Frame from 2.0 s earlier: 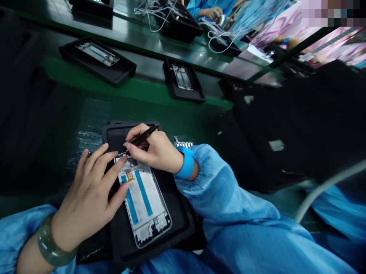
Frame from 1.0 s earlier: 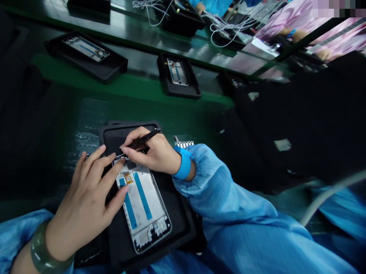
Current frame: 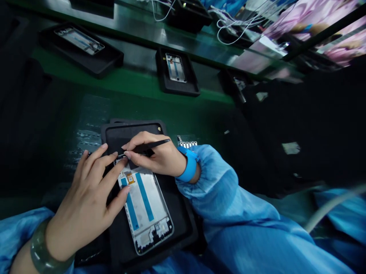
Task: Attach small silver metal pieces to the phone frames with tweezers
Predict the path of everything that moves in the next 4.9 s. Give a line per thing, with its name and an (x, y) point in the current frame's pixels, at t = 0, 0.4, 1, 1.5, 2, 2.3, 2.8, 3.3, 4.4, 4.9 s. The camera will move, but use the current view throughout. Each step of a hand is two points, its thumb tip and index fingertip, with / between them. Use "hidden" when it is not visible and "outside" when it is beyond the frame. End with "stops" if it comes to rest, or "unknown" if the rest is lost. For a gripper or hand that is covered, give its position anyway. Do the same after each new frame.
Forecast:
black tweezers: (150, 145) (147, 146) (138, 137) (140, 136) (144, 135) (147, 125) (168, 55) hidden (252, 198) (204, 131)
black tray with phone frame: (148, 196) (148, 196) (148, 196) (148, 196) (148, 198) (148, 197) (137, 53) (97, 47) stops
black tray with phone frame: (177, 71) (177, 71) (177, 71) (177, 71) (177, 71) (177, 71) hidden hidden (151, 196) (151, 196)
left hand: (124, 184)/(127, 160) (125, 186)/(128, 161) (123, 185)/(126, 162) (123, 185)/(125, 162) (122, 185)/(128, 163) (121, 183)/(126, 159) (112, 169)/(105, 140) (112, 170)/(107, 142) (121, 178)/(110, 141) (207, 183)/(192, 158)
right hand: (127, 154)/(127, 150) (126, 154)/(126, 149) (121, 149)/(122, 146) (125, 148)/(125, 145) (145, 135)/(140, 123) (152, 123)/(145, 119) (167, 64)/(171, 65) unknown

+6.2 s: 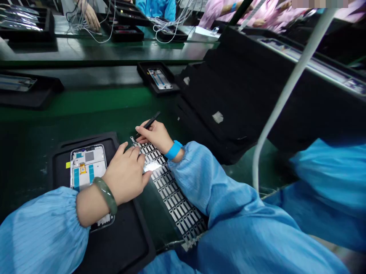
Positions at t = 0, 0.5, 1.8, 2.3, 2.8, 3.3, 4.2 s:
black tweezers: (149, 124) (151, 120) (99, 139) (96, 136) (93, 145) (95, 141) (93, 145)
small silver metal piece: (133, 139) (133, 134) (78, 152) (73, 159) (73, 162) stops
left hand: (152, 169)/(145, 156) (153, 169)/(146, 158) (83, 180)/(83, 164) (74, 186)/(73, 170) (73, 171)/(68, 158) (73, 171)/(67, 156) (68, 171)/(62, 159)
right hand: (136, 128)/(140, 127) (140, 122)/(140, 122) (81, 148)/(83, 145) (73, 149)/(84, 146) (73, 161)/(79, 154) (74, 156)/(80, 152) (67, 163)/(73, 153)

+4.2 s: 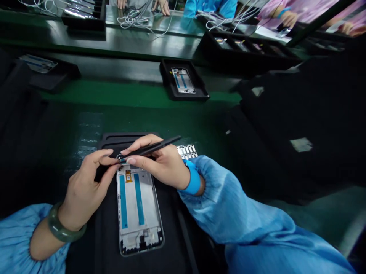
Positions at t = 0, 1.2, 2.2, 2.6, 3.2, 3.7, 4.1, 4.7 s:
black tweezers: (152, 148) (151, 168) (152, 150) (153, 150) (152, 155) (152, 145) (155, 140) (154, 152)
left hand: (114, 165)/(111, 152) (119, 168)/(115, 146) (119, 168)/(115, 145) (119, 169)/(115, 145) (118, 168)/(114, 144) (119, 167)/(115, 145) (120, 167)/(117, 151) (119, 167)/(122, 158)
right hand: (126, 161)/(129, 151) (131, 165)/(128, 164) (131, 158)/(133, 150) (132, 158)/(132, 150) (131, 161)/(132, 153) (130, 154)/(131, 148) (129, 152)/(132, 141) (124, 163)/(127, 154)

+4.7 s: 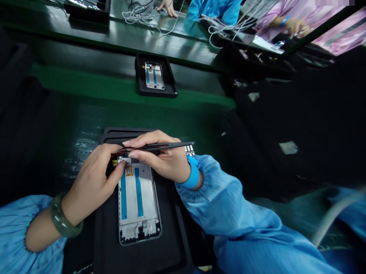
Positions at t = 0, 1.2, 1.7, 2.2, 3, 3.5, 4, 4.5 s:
black tweezers: (160, 146) (157, 142) (157, 141) (163, 136) (156, 137) (152, 137) (154, 136) (150, 135)
small silver metal piece: (122, 153) (130, 151) stops
left hand: (122, 161)/(124, 151) (124, 171)/(124, 160) (123, 170)/(126, 158) (125, 172)/(128, 156) stops
right hand: (130, 155)/(133, 147) (134, 145)/(141, 147) (134, 144)/(141, 146) (139, 138)/(145, 138) (135, 143)/(138, 138) (134, 143)/(135, 139) (133, 143)/(135, 141) (131, 143)/(133, 141)

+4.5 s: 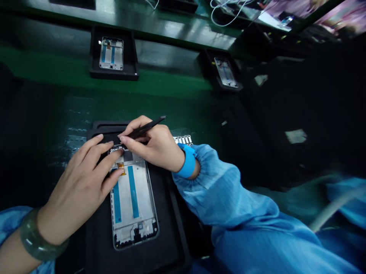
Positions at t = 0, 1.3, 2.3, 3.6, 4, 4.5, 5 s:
black tweezers: (144, 129) (147, 133) (137, 136) (144, 130) (146, 138) (146, 137) (144, 134)
left hand: (117, 170)/(121, 151) (118, 170)/(120, 151) (117, 170)/(120, 152) (115, 170)/(120, 150) (117, 163)/(115, 147) (115, 150)/(115, 146) (116, 146)/(114, 146)
right hand: (122, 138)/(125, 136) (122, 144)/(125, 138) (117, 144)/(120, 139) (125, 138)/(129, 135) (125, 143)/(127, 140) stops

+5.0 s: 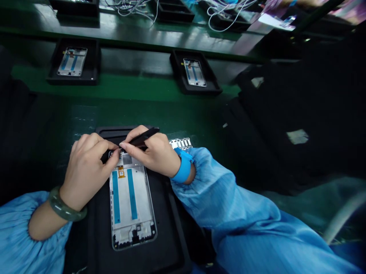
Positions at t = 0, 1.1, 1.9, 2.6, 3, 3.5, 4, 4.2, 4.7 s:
black tweezers: (141, 138) (137, 130) (145, 130) (177, 68) (228, 124) (224, 138) (191, 144) (192, 147) (237, 159)
black tray with phone frame: (134, 201) (134, 201) (137, 209) (118, 70) stops
black tray with phone frame: (73, 62) (73, 62) (73, 62) (50, 59) (68, 45) (120, 184) (123, 198) stops
clear sheet of silver metal pieces: (181, 143) (181, 143) (181, 143) (181, 143) (181, 143) (181, 143) (207, 215) (210, 211) (232, 223)
left hand: (116, 150)/(115, 149) (118, 157)/(112, 150) (110, 141)/(108, 126) (74, 77)/(69, 77) (91, 63)/(89, 68) (153, 261)/(167, 239) (185, 153)/(179, 135) (189, 156)/(181, 140) (204, 158)/(193, 152)
right hand: (122, 145)/(126, 142) (119, 141)/(123, 136) (143, 128)/(144, 125) (170, 74)/(168, 86) (205, 124)/(204, 126) (203, 136)/(201, 138) (185, 150)/(183, 135) (186, 151)/(184, 142) (211, 152)/(204, 154)

